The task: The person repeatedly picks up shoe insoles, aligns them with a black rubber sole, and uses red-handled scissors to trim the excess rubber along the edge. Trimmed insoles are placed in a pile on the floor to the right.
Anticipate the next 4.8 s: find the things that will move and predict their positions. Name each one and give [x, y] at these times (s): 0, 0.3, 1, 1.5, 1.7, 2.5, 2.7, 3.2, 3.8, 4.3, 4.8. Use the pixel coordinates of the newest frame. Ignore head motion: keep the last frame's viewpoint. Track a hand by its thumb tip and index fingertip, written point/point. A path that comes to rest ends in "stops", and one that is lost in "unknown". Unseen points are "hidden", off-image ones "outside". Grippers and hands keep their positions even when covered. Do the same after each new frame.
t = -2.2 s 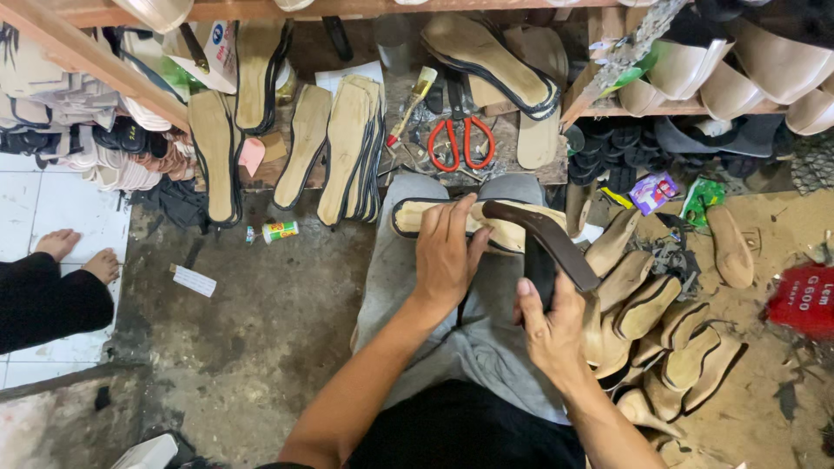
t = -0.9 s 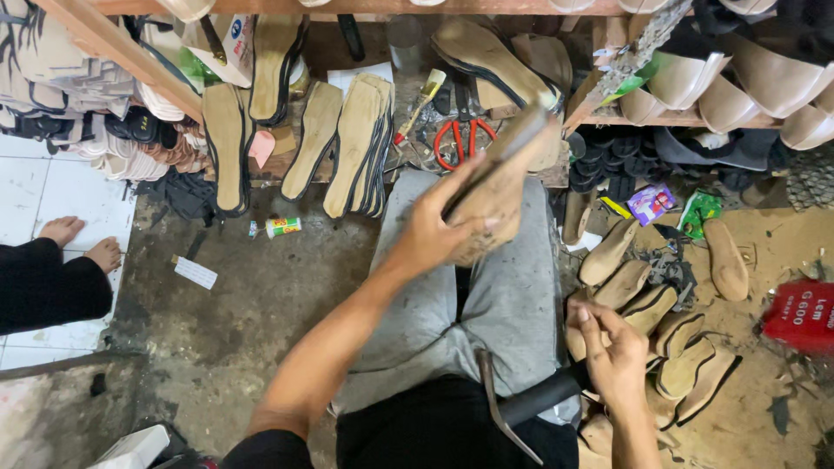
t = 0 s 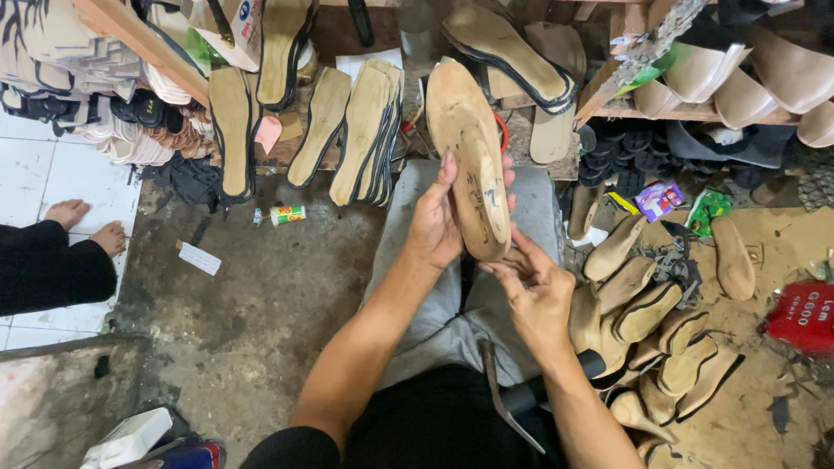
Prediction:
red-handled scissors: [500, 130] [500, 130] [500, 130] [500, 130] [500, 130] [468, 118] [475, 135] [497, 275] [501, 272] [517, 275] [537, 284]
ink-marked wooden shoe last with insole: [469, 159] [462, 162] [447, 219] [447, 278] [440, 276] [419, 256] [419, 261] [439, 279] [446, 297] [423, 304] [398, 310]
left hand: [446, 160]/[493, 150] [441, 165]/[486, 155] [437, 170]/[433, 170] [483, 254]/[462, 236] [470, 251]/[452, 234] [416, 195]/[415, 189] [409, 191]/[413, 188] [441, 206]/[445, 198] [466, 240]/[472, 226] [471, 270]/[473, 254] [459, 285]/[465, 266]
right hand: [498, 262]/[509, 223] [488, 268]/[501, 227] [479, 313]/[474, 260] [474, 193]/[475, 197] [495, 157]/[496, 161] [462, 137]/[485, 109] [481, 157]/[493, 136] [497, 297]/[505, 253] [499, 284]/[513, 272] [505, 289]/[531, 271] [543, 293]/[557, 279]

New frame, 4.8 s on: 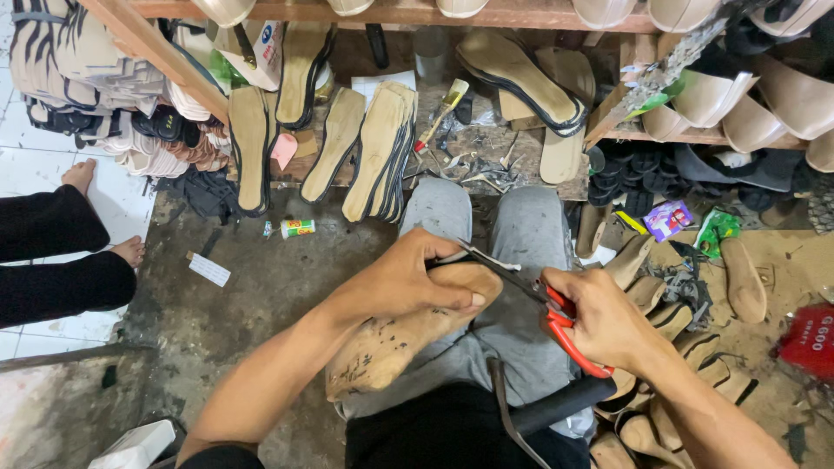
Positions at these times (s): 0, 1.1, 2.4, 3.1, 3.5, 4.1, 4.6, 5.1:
red-handled scissors: [553, 307] [610, 312] [511, 293] [513, 286] [507, 280] [505, 151] [481, 153] [483, 146]
ink-marked wooden shoe last with insole: [410, 328] [477, 271] [377, 181] [393, 180] [387, 177] [365, 175] [370, 177] [403, 176]
small stack of black-edged insoles: [523, 81] [523, 81] [523, 81] [523, 81] [523, 81] [523, 81] [496, 87] [497, 82]
left hand: [471, 304]/[477, 285] [417, 231]/[404, 210] [460, 259]/[440, 221] [456, 268]/[440, 223] [450, 260]/[432, 217] [413, 206]/[408, 180] [421, 211]/[403, 184] [454, 226]/[440, 197]
right hand: [554, 313]/[568, 300] [553, 348]/[570, 299] [486, 297]/[511, 298] [496, 293]/[502, 293] [492, 282]/[507, 287] [472, 157]/[479, 169] [472, 161]/[473, 156] [506, 199]/[468, 212]

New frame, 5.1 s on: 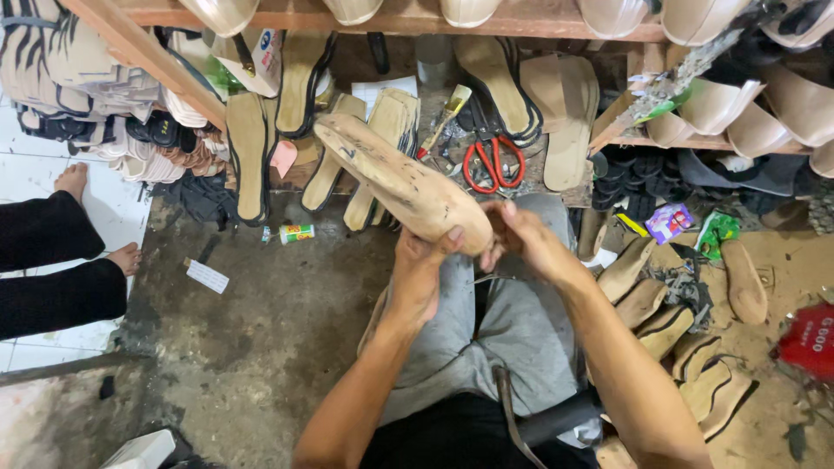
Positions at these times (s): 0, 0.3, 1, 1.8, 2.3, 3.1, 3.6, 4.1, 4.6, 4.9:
ink-marked wooden shoe last with insole: [407, 185] [540, 218] [641, 317] [593, 344] hidden hidden hidden hidden hidden hidden
plain wooden shoe last: hidden hidden hidden [600, 289] [582, 292] [581, 272] [518, 259] [547, 257] [542, 262] [533, 260]
tan insole with black rubber edge: [328, 163] [328, 163] [328, 163] [328, 163] [328, 163] [328, 163] [328, 163] [337, 142] [333, 154] [338, 220]
left hand: [459, 236]/[444, 206] [499, 271]/[494, 246] [480, 248]/[496, 224] [474, 253]/[494, 235] [464, 259]/[490, 238] [476, 260]/[488, 244] [495, 256]/[511, 238] [344, 156]/[330, 137] [332, 166]/[324, 146] [342, 220]/[329, 201]
right hand: [510, 207]/[472, 220] [597, 287]/[566, 284] [643, 357]/[622, 354] [600, 302]/[609, 314] [550, 313]/[571, 319] [581, 279]/[586, 276] [527, 303]/[552, 258] [541, 279]/[548, 257] [535, 285]/[540, 261] [527, 285]/[535, 260]

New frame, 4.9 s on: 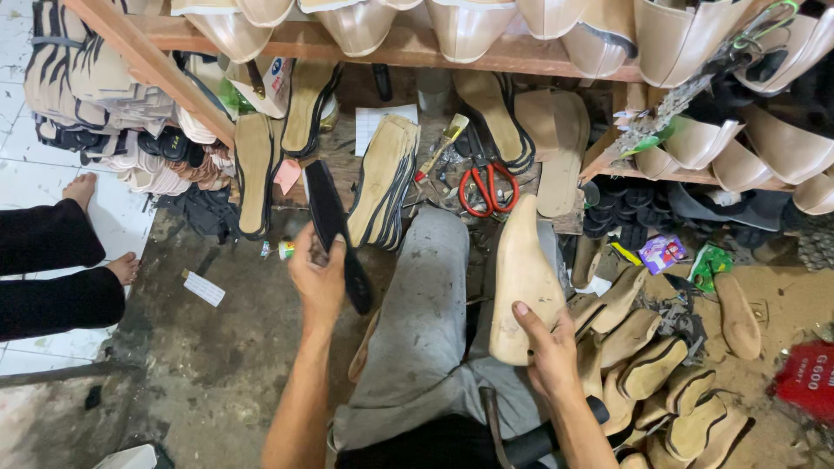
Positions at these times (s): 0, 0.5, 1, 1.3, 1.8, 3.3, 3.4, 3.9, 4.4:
plain wooden shoe last: [525, 284] [477, 277] [441, 242] [439, 225] [434, 208] [475, 273] [478, 271] [503, 261] [501, 258]
tan insole with black rubber edge: [335, 237] [445, 256] hidden hidden hidden [451, 245] [449, 250] [501, 245] [500, 251]
left hand: [340, 237]/[328, 218] [425, 248]/[435, 229] [407, 205]/[456, 194] [395, 186]/[449, 170] [388, 168]/[446, 154] [421, 228]/[489, 207] [428, 249]/[484, 206] [508, 266]/[554, 245] [518, 250]/[534, 228]
right hand: [518, 308]/[527, 284] [477, 323]/[504, 267] [509, 316]/[488, 267] [477, 319]/[491, 269] [474, 299]/[489, 251] [502, 367]/[484, 308] [508, 362]/[484, 304] [562, 306]/[591, 284] [528, 318]/[507, 268]

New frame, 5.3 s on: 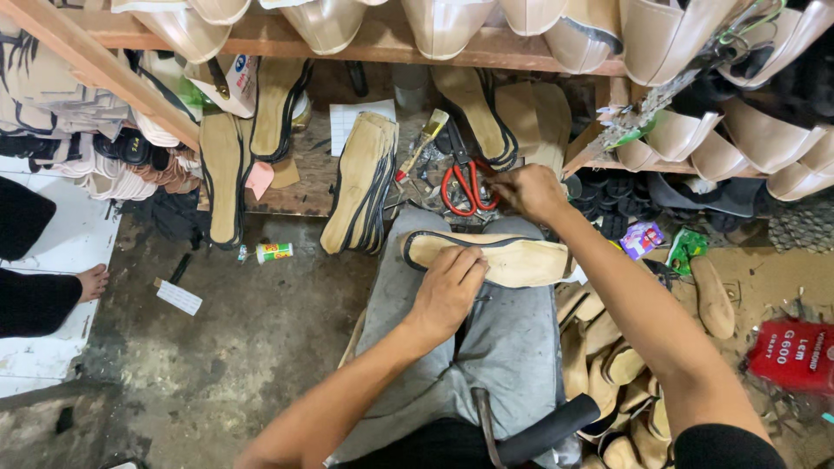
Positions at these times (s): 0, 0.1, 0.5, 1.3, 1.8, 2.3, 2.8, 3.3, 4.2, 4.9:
hammer with black handle: [524, 446] [524, 446] [524, 446] [524, 446] [519, 444] [549, 312] [551, 318] [527, 299] [529, 433] [522, 449]
plain wooden shoe last: [490, 244] [489, 244] [489, 244] [489, 239] [491, 240] [485, 239] [485, 239] [487, 238] [489, 247] [444, 203]
left hand: [482, 279]/[485, 264] [481, 282]/[485, 264] [481, 281]/[486, 263] [478, 267]/[482, 257] [484, 268]/[486, 259] [481, 266]/[482, 258] [485, 271]/[485, 243] [489, 269]/[485, 232] [475, 257]/[489, 238] [416, 203]/[458, 189]
right hand: [493, 188]/[490, 179] [499, 190]/[501, 188] [490, 189]/[495, 187] [494, 275]/[498, 256] [546, 456]/[525, 418] [522, 327]/[531, 307] [525, 325]/[529, 311] [511, 320]/[521, 299] [547, 403]/[549, 399] [504, 331]/[496, 325]

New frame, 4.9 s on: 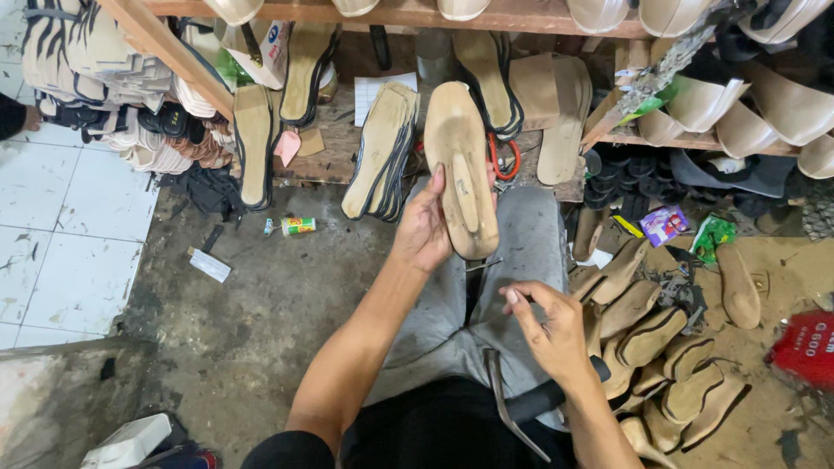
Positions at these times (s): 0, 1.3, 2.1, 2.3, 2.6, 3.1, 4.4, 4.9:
red-handled scissors: [498, 151] [480, 150] [509, 303] [500, 309] [507, 303] [517, 303] [534, 302] [628, 235]
plain wooden shoe last: [461, 169] [439, 305] [446, 301] [453, 313] [449, 319] [441, 325] [426, 267] [509, 285]
tan insole with black rubber edge: hidden [421, 221] [437, 208] [452, 218] [452, 227] [458, 245] hidden hidden
left hand: [434, 169]/[475, 157] [422, 247]/[425, 239] [435, 235]/[442, 230] [452, 248]/[458, 239] [450, 259]/[458, 249] [463, 282]/[470, 265] [380, 206]/[388, 192] [478, 352]/[487, 304]
right hand: [515, 295]/[507, 290] [489, 164]/[491, 144] [495, 324]/[497, 306] [494, 320]/[504, 274] [495, 296]/[515, 300] [494, 304]/[513, 279] [509, 357]/[504, 312] [560, 258]/[586, 233]

